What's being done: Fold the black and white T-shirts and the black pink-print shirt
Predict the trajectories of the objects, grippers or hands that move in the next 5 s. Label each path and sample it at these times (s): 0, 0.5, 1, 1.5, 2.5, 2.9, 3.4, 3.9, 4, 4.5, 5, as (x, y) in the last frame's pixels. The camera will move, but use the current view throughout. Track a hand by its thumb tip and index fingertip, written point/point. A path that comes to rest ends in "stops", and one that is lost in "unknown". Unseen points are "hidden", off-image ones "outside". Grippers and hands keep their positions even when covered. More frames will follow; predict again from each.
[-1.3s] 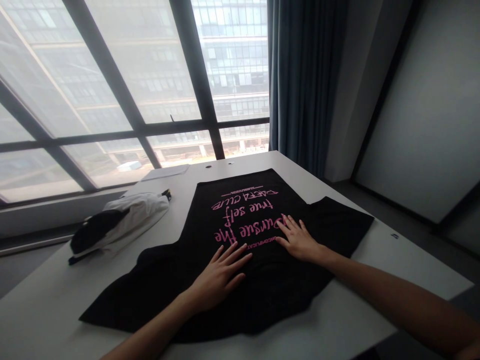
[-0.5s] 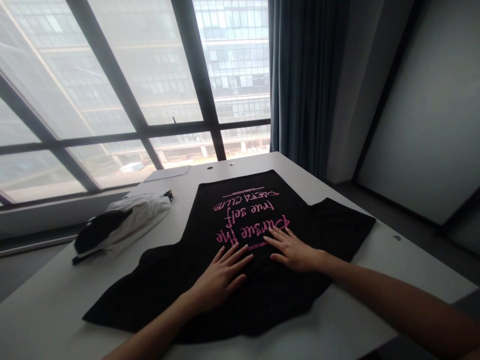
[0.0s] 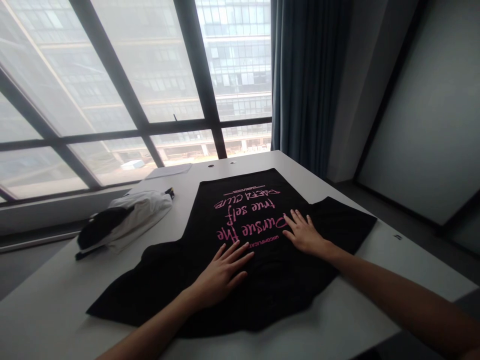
right hand: (281, 232)/(282, 217) (272, 249)/(264, 235) (283, 266)/(285, 262) (285, 263)/(286, 264) (274, 254)/(266, 237) (274, 254)/(266, 238) (275, 254)/(266, 238) (272, 245)/(267, 228) stops

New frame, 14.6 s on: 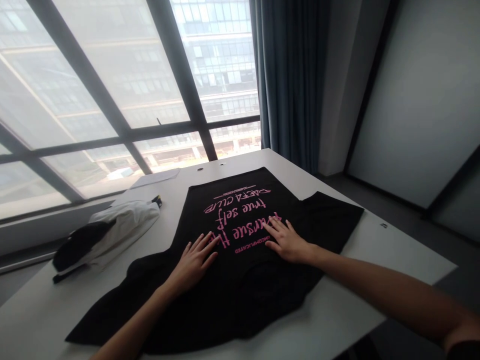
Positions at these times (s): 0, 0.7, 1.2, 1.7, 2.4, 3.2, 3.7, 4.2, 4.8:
left hand: (216, 254)/(219, 238) (273, 223)/(276, 212) (280, 220)/(280, 212) (277, 224)/(277, 214) stops
right hand: (264, 242)/(262, 224) (275, 227)/(275, 212) (282, 217)/(278, 208) (278, 221)/(279, 209) (282, 217)/(279, 205) (283, 217)/(281, 208) (293, 207)/(299, 197) (295, 206)/(300, 197) (331, 199)/(334, 197)

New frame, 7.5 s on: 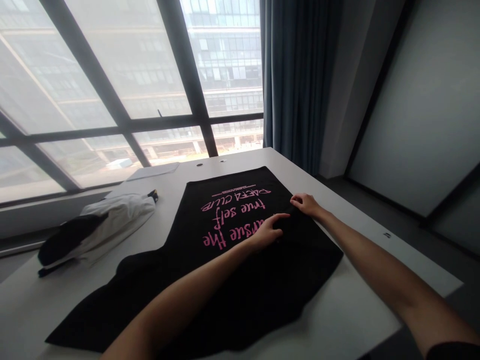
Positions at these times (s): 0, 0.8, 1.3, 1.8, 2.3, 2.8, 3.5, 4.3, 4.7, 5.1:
right hand: (291, 202)/(291, 203) (301, 186)/(293, 192) (308, 187)/(303, 184) (281, 213)/(276, 202) (286, 205)/(282, 200) (287, 205)/(283, 200) (309, 180)/(291, 183) (296, 193)/(295, 204) (296, 195)/(295, 203) (300, 191)/(296, 199)

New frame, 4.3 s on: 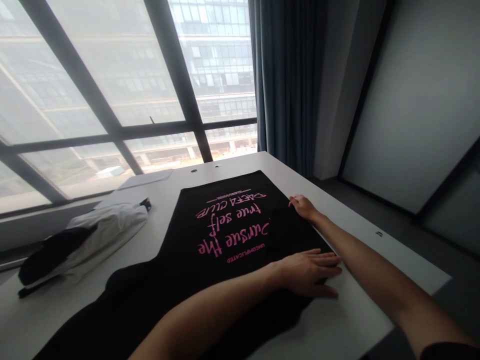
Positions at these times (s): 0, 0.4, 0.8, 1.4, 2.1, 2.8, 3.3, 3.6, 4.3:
left hand: (338, 301)/(348, 274) (338, 300)/(347, 275) (337, 299)/(346, 275) (337, 299)/(347, 275) (333, 272)/(341, 264) (305, 241)/(304, 226) stops
right hand: (290, 196)/(290, 207) (290, 197)/(290, 206) (294, 194)/(291, 201) (286, 207)/(285, 199) (286, 207)/(285, 200) (286, 207)/(284, 200) (287, 204)/(283, 198) (283, 210)/(279, 202) (295, 197)/(292, 194)

